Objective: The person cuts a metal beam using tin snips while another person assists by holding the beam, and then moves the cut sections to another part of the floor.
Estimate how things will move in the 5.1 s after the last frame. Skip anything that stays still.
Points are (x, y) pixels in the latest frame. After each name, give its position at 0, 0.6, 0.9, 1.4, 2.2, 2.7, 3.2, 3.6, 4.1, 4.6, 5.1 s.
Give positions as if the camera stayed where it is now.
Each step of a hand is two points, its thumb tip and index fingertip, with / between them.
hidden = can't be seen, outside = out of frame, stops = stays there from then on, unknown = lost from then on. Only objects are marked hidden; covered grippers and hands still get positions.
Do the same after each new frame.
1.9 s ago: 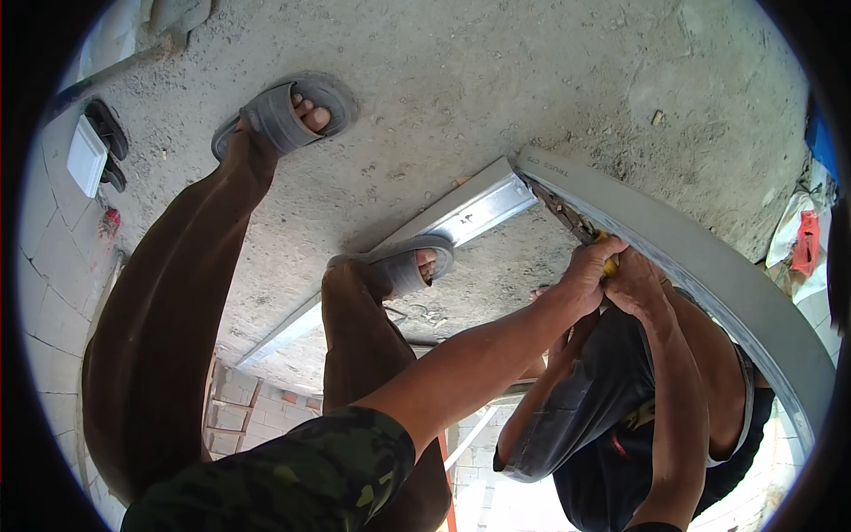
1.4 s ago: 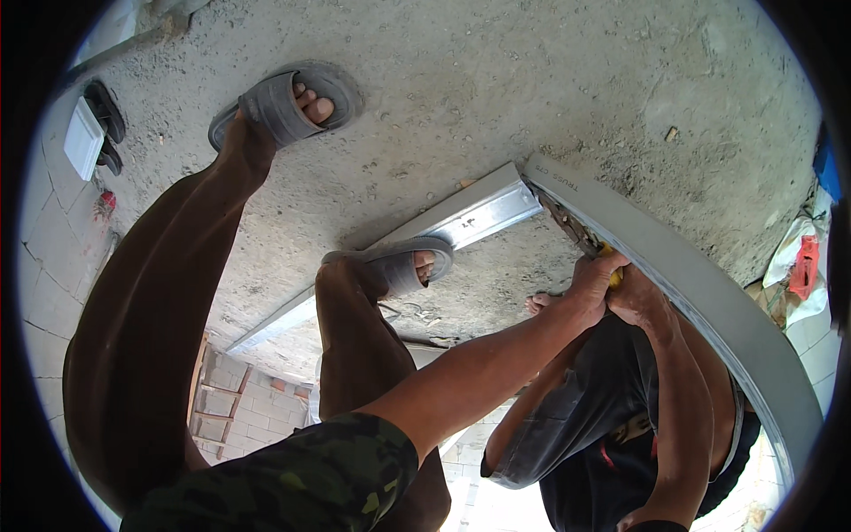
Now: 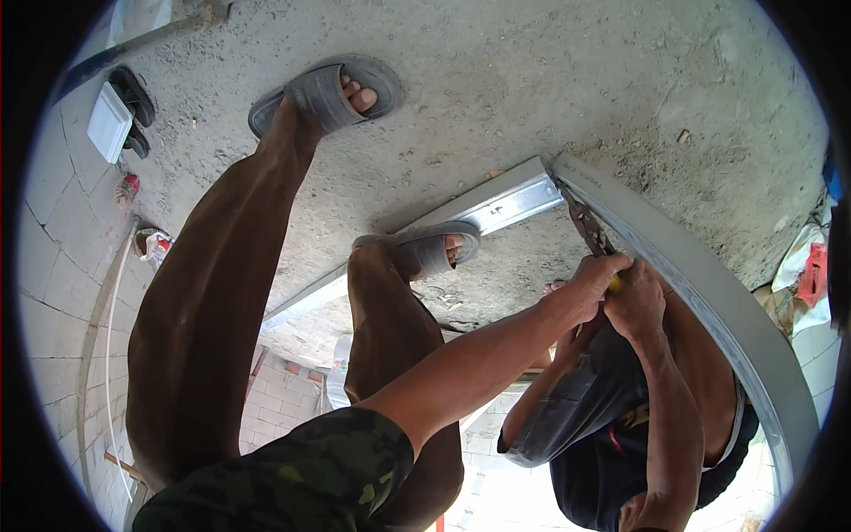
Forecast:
yellow-handled tin snips: (598, 246) (584, 250) (568, 250) (562, 256) (555, 237) (559, 231) (563, 234) (571, 244) (570, 244) (579, 246) (530, 229)
left hand: (626, 255)/(626, 264) (492, 290)/(489, 294) (479, 265)/(479, 265) (437, 231)/(440, 228) (541, 268)/(532, 286) (541, 237)/(534, 255) (559, 240)/(567, 256) (583, 268)/(600, 277) (582, 272)/(590, 273) (597, 270)/(599, 271) (500, 247)/(506, 244)
right hand: (612, 286)/(625, 265) (598, 297)/(614, 288) (564, 294)/(590, 288) (554, 295)/(575, 292) (535, 276)/(574, 273) (561, 268)/(596, 270) (565, 271)/(577, 262) (542, 317)/(586, 277) (546, 306)/(594, 286) (564, 302)/(593, 288) (524, 285)/(523, 296)

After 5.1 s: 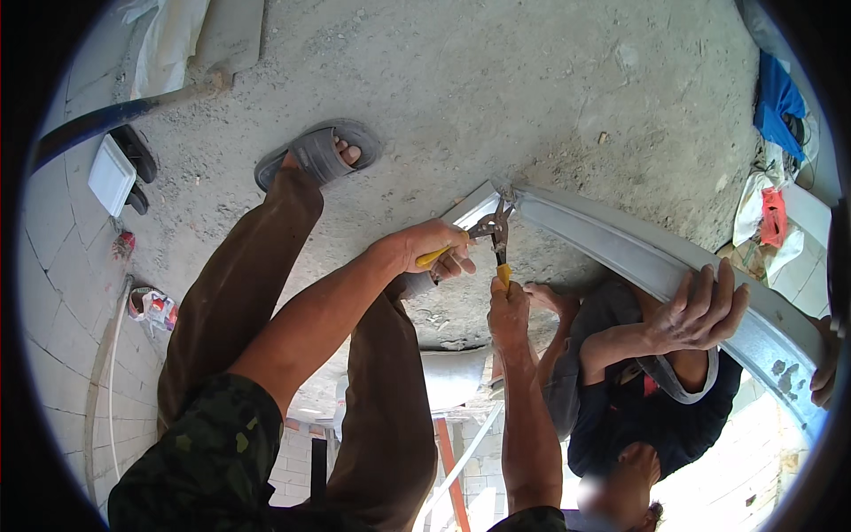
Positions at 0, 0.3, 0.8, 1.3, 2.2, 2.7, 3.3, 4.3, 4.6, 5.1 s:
yellow-handled tin snips: (492, 237) (506, 239) (519, 241) (517, 240) (536, 243) (539, 239) (534, 240) (508, 248) (520, 244) (466, 297)
left hand: (470, 253)/(476, 252) (497, 256)/(498, 254) (520, 258)/(517, 262) (510, 245)/(534, 248) (543, 247)/(551, 241) (555, 239)/(564, 247) (544, 243)/(546, 249) (395, 172)/(386, 192) (327, 226)/(340, 225) (296, 382)/(300, 335)
right hand: (496, 282)/(499, 293) (525, 280)/(527, 286) (546, 272)/(546, 278) (496, 268)/(544, 260) (533, 292)/(563, 265) (541, 290)/(563, 265) (519, 280)/(536, 269) (493, 281)/(506, 280) (515, 281)/(535, 274) (429, 325)/(441, 324)

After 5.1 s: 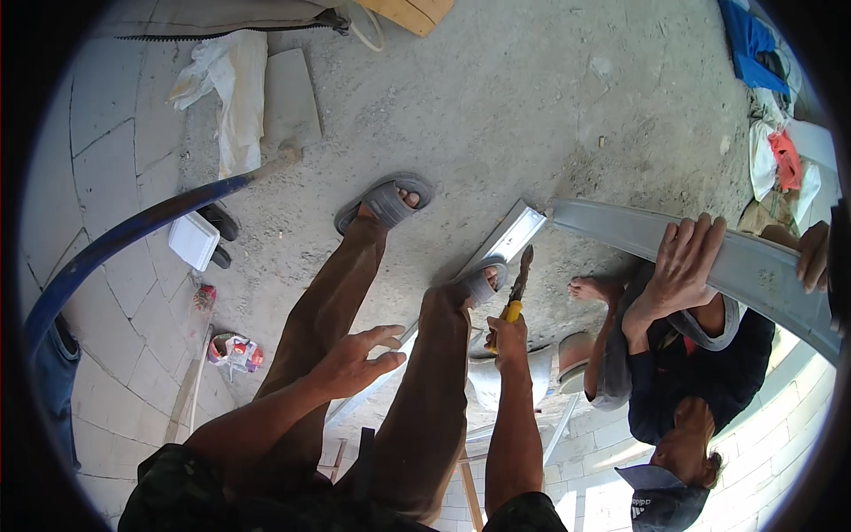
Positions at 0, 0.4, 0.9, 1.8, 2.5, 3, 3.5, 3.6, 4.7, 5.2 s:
yellow-handled tin snips: (517, 293) (482, 298) (438, 348) (290, 390) (245, 325) (253, 373) (259, 399) (253, 395) (230, 408) (250, 426)
left hand: (399, 359)/(398, 329) (392, 357)/(391, 329) (376, 364)/(376, 337) (298, 348)/(305, 300) (264, 380)/(262, 329) (266, 461)/(250, 408) (217, 492)/(197, 432) (215, 489)/(192, 427) (368, 516)/(370, 495) (339, 505)/(343, 486)
right hand: (491, 319)/(501, 317) (450, 326)/(466, 318) (413, 375)/(434, 365) (270, 400)/(275, 398) (297, 385)/(297, 380) (269, 391)/(274, 392) (239, 404)/(243, 401) (234, 402)/(236, 397) (211, 410)/(207, 404) (232, 427)/(229, 424)

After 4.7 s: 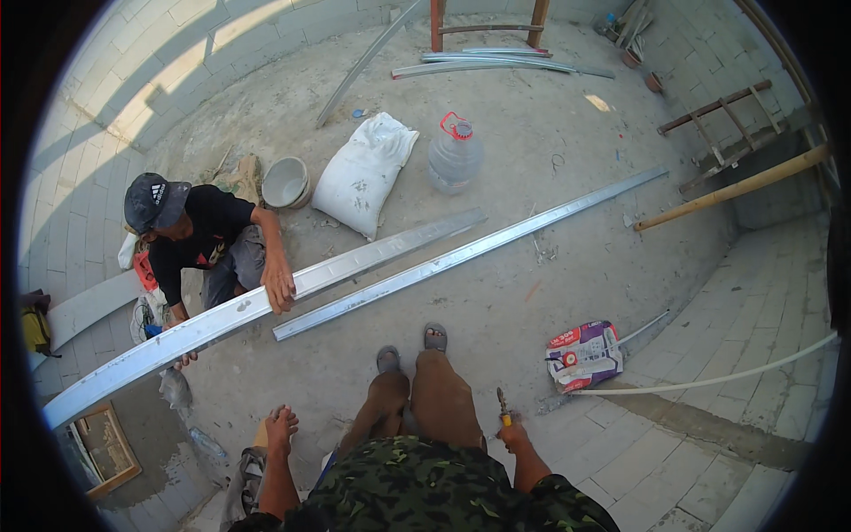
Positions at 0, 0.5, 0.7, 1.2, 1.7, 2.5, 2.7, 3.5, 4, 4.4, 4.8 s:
yellow-handled tin snips: (504, 411) (554, 369) (589, 342) (582, 330) (586, 326) (593, 336) (610, 325) (655, 273) (669, 259) (680, 218) (665, 202)
left hand: (288, 408)/(290, 406) (335, 397)/(329, 396) (376, 380)/(368, 379) (399, 356)/(389, 357) (365, 327)/(355, 331) (382, 323)/(371, 323) (409, 284)/(396, 285) (523, 225)/(503, 227) (568, 201)/(549, 205) (603, 201)/(586, 204) (597, 197)/(581, 202)
right hand: (501, 432)/(507, 432) (554, 393)/(560, 393) (584, 364)/(589, 362) (586, 353)/(591, 352) (589, 351)/(592, 348) (587, 360)/(591, 360) (601, 347)/(605, 347) (656, 289)/(657, 290) (673, 276)/(674, 277) (684, 233)/(686, 230) (673, 215)/(673, 213)

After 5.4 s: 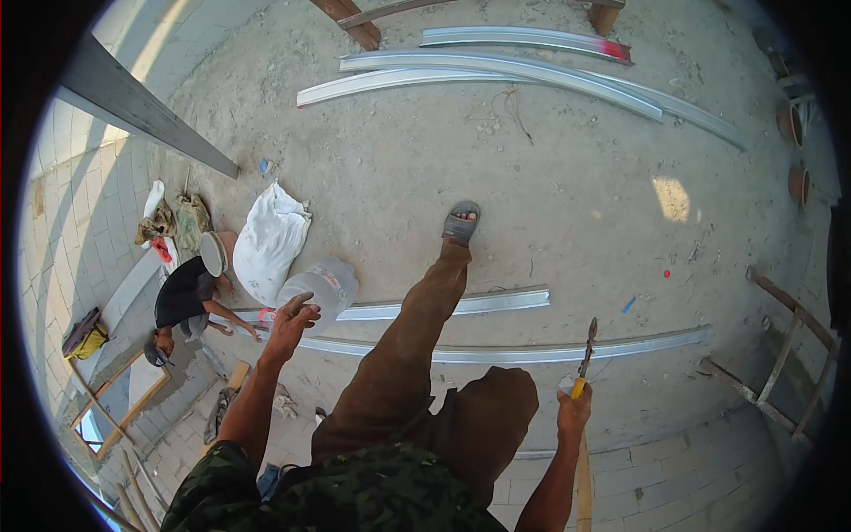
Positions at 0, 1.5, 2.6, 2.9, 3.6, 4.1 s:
yellow-handled tin snips: (584, 367) (645, 75) hidden hidden hidden hidden
long silver metal beam: (356, 313) (356, 313) (385, 311) (396, 310) (410, 308) (444, 320)
short metal beam with red end: (528, 37) (528, 37) (473, 35) (442, 81) (420, 133) (438, 148)
left hand: (312, 309)/(312, 297) (467, 288)/(458, 297) (519, 272)/(514, 300) (523, 271)/(518, 304) (535, 282)/(524, 294) (597, 296)/(595, 294)
right hand: (563, 395)/(585, 382) (642, 71)/(659, 65) (545, 71)/(519, 42) (527, 82)/(497, 54) (493, 100)/(452, 89) (488, 128)/(443, 118)

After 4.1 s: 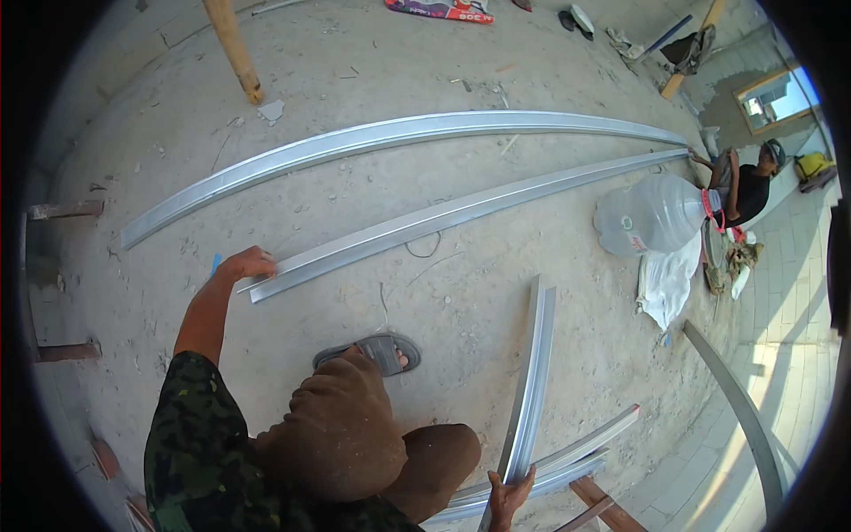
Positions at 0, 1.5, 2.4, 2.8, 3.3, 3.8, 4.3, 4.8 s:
long silver metal beam: (505, 197) (479, 163) (448, 162) (474, 162) (445, 167) (410, 174) stops
short metal beam with red end: (525, 419) (530, 406) (546, 409) (521, 410) (541, 394) (545, 352) (447, 276) (376, 294)
left hand: (267, 272)/(271, 267) (241, 249)/(236, 224) (290, 201)/(292, 200) (279, 207)/(280, 206) (294, 205)/(294, 204) (301, 256)/(294, 236) (140, 338)/(139, 333) (220, 325)/(228, 312)
right hand: (488, 473)/(533, 467) (483, 467)/(521, 461) (488, 468)/(524, 464) (476, 469)/(515, 469) (467, 470)/(507, 461) (483, 453)/(522, 438) (470, 393)/(508, 365) (412, 398)/(432, 366)

